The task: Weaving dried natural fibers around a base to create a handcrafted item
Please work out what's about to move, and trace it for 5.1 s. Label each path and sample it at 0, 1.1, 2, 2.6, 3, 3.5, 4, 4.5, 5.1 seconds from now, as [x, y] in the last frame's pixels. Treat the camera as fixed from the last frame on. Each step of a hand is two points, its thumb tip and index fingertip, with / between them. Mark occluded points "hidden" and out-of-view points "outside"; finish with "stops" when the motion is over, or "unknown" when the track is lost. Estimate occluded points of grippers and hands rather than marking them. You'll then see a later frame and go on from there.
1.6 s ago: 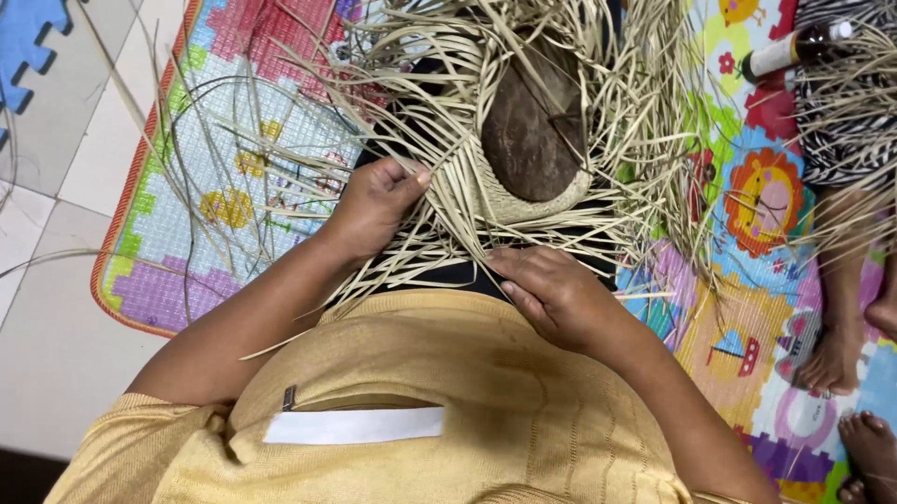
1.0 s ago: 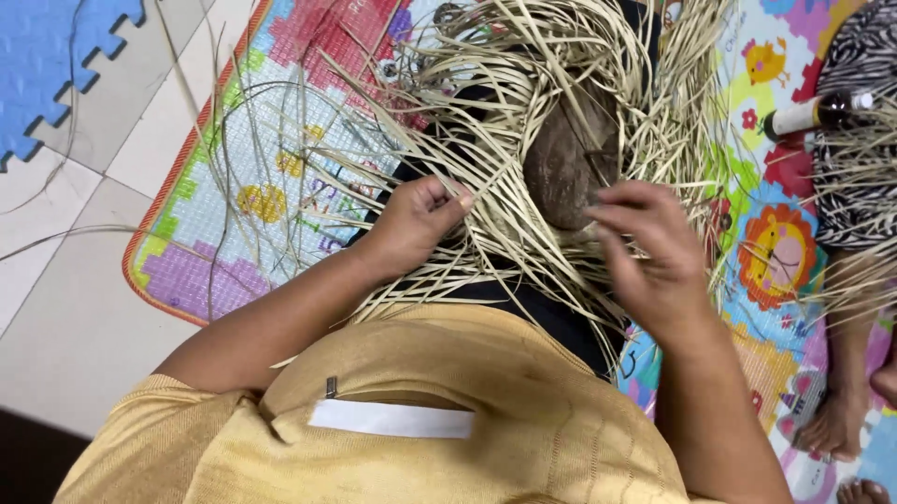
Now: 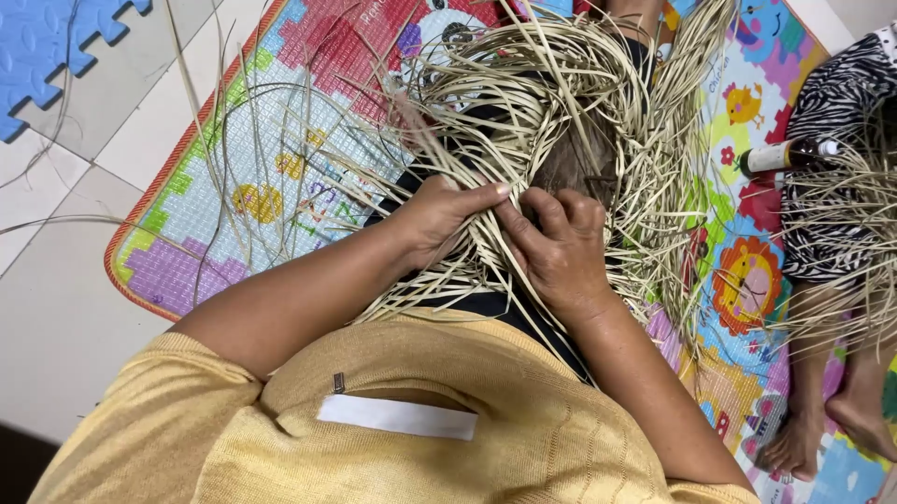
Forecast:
left hand: [505, 192]/[492, 215] [502, 205]/[491, 218] [505, 200]/[496, 189] [504, 199]/[491, 186] [509, 207]/[498, 220] [504, 211]/[492, 223] [504, 203]/[484, 228] [503, 206]/[474, 243] [516, 196]/[505, 207]
right hand: [505, 227]/[495, 203] [538, 215]/[537, 204] [550, 217]/[541, 197] [587, 209]/[575, 193] [542, 206]/[531, 195] [525, 185]/[523, 174] [539, 219]/[532, 183] [523, 199]/[518, 188] [533, 219]/[530, 207]

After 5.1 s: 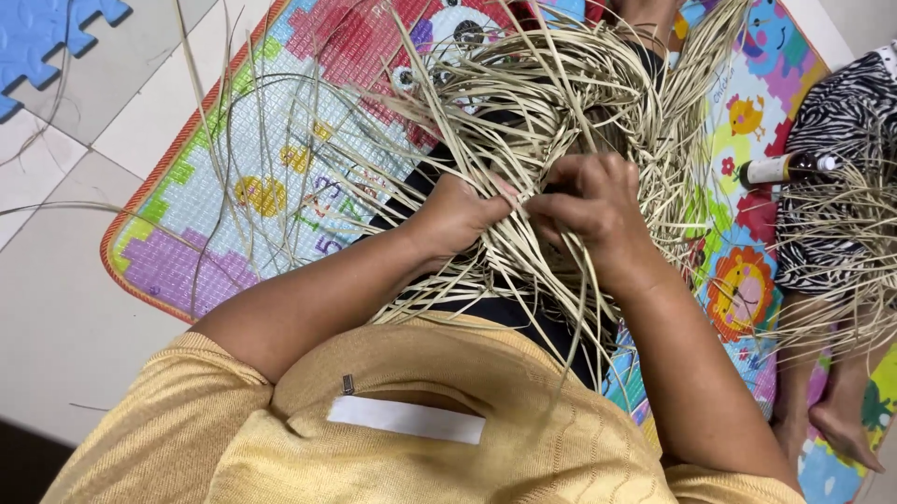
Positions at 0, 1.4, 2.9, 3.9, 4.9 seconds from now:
left hand: [520, 198]/[509, 209] [516, 204]/[505, 191] [519, 201]/[513, 204] [516, 205]/[520, 191] [519, 199]/[506, 192]
right hand: [535, 221]/[532, 210] [506, 185]/[512, 164] [533, 181]/[541, 171] [546, 199]/[549, 184] [528, 143]/[510, 146]

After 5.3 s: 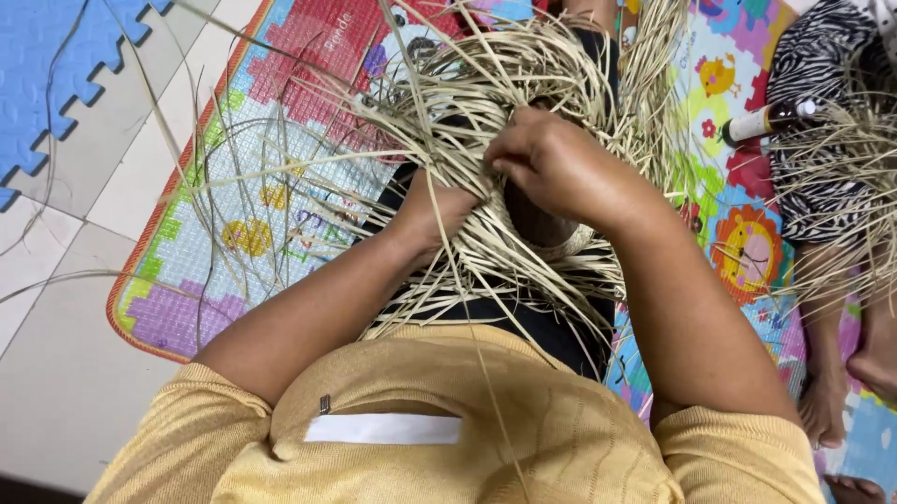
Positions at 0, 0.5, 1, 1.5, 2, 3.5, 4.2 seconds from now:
left hand: [487, 188]/[480, 182] [482, 187]/[484, 178] [483, 181]/[483, 171] [495, 176]/[483, 166] [500, 170]/[486, 157] [407, 193]/[400, 189] [454, 214]/[445, 229]
right hand: [503, 159]/[496, 158] [486, 167]/[482, 158] [497, 154]/[503, 152] [505, 173]/[501, 169] [506, 159]/[513, 155] [558, 278]/[552, 268] [683, 279]/[685, 265]

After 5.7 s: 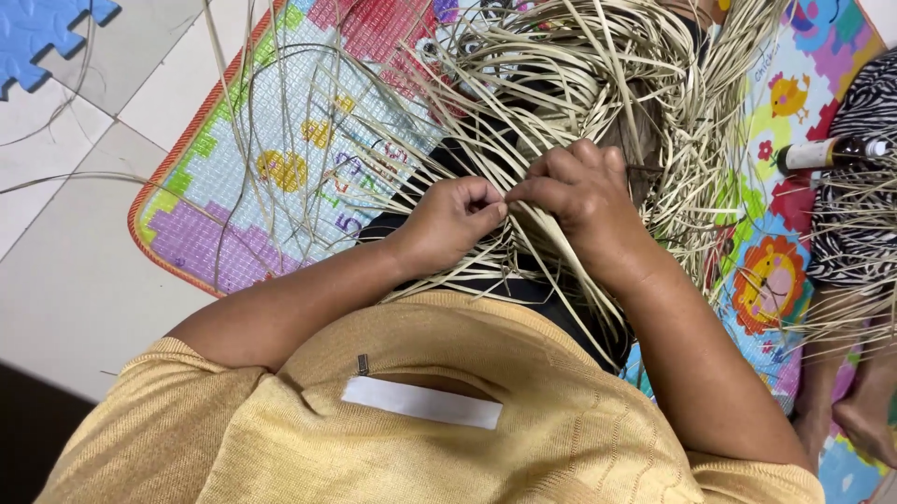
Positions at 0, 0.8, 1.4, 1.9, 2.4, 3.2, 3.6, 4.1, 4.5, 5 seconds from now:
left hand: [501, 213]/[506, 214] [506, 207]/[512, 205] [513, 203]/[513, 203] [508, 204]/[510, 200] [524, 208]/[513, 206] [511, 208]/[508, 206] [518, 191]/[511, 204] [517, 190]/[518, 196] [518, 199]/[520, 200] [523, 195]/[519, 200]
right hand: [514, 213]/[511, 205] [521, 228]/[526, 218] [516, 205]/[518, 192] [530, 189]/[512, 185] [522, 209]/[516, 195] [498, 185]/[500, 168] [525, 193]/[525, 182] [547, 220]/[536, 218] [510, 153]/[503, 159] [538, 187]/[536, 183]

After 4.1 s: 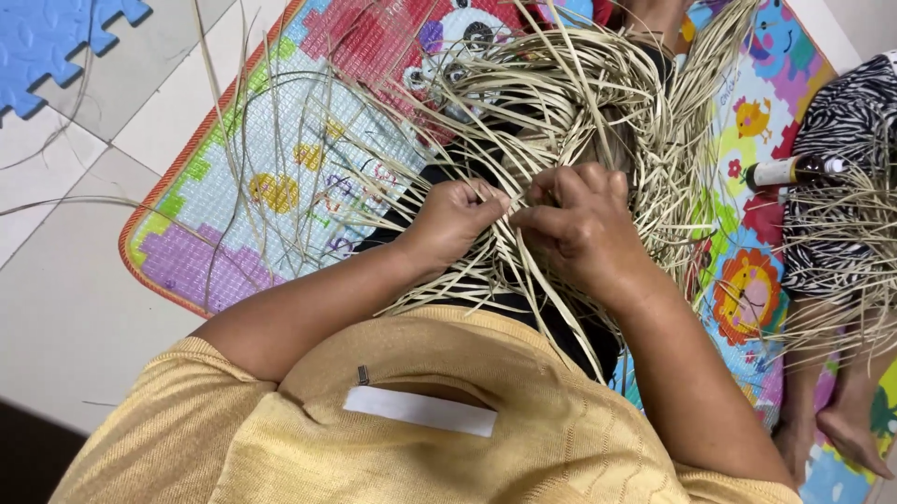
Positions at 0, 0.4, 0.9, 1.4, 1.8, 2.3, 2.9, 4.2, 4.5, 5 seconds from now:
left hand: [500, 203]/[501, 209] [502, 211]/[504, 213] [506, 207]/[503, 212] [513, 211]/[498, 217] [512, 214]/[504, 216] [513, 209]/[504, 219] [500, 207]/[499, 210] [518, 208]/[507, 209] [515, 201]/[508, 203] [507, 203]/[504, 200]
right hand: [530, 230]/[519, 229] [492, 168]/[486, 174] [520, 199]/[518, 196] [516, 195]/[513, 194] [514, 188]/[519, 196] [511, 196]/[512, 199] [516, 248]/[521, 251] [511, 178]/[519, 188] [536, 136]/[527, 137] [505, 198]/[507, 187]

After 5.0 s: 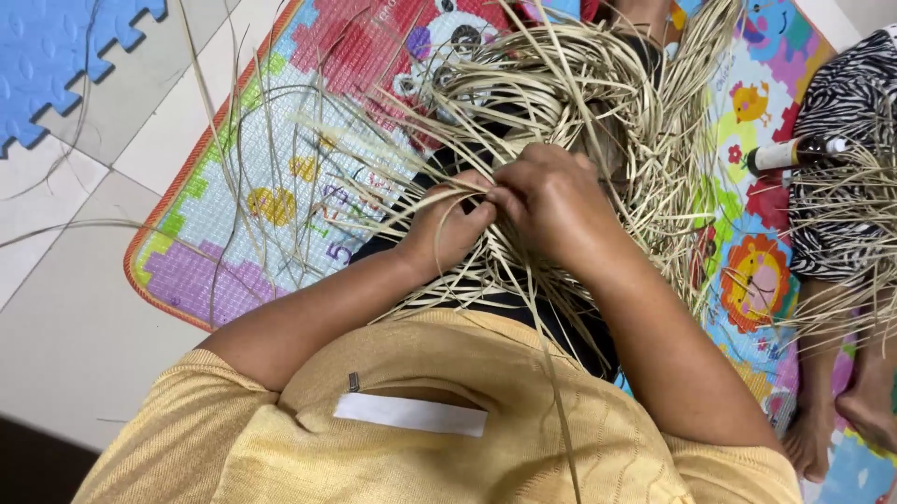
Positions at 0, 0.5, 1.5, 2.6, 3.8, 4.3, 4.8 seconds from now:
left hand: [499, 200]/[497, 196] [501, 193]/[484, 197] [503, 192]/[499, 196] [505, 201]/[495, 192] [500, 194]/[496, 199] [514, 192]/[508, 194] [395, 38]/[397, 66]
right hand: [497, 195]/[498, 183] [512, 232]/[515, 228] [543, 239]/[544, 209] [523, 193]/[517, 169] [621, 100]/[627, 101] [532, 221]/[521, 208] [494, 274]/[487, 272]

